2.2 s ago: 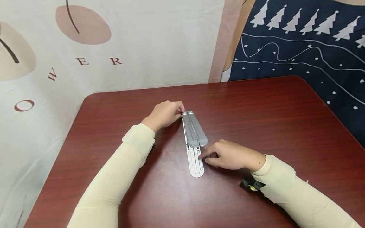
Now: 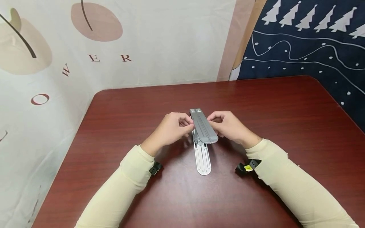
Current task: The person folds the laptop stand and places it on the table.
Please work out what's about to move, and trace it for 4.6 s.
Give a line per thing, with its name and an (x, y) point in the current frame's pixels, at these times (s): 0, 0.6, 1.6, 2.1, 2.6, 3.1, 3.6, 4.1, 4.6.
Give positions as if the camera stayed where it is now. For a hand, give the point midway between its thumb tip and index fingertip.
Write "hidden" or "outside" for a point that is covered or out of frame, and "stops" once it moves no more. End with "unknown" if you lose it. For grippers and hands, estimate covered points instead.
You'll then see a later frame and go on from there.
silver folding laptop stand: (202, 138) (202, 139) (201, 139) (201, 139) (201, 139) (201, 139) (200, 142) (200, 144) (200, 145)
right hand: (201, 124) (201, 126) (200, 125) (200, 124) (199, 124) (199, 123) (198, 126) (199, 128) (200, 132)

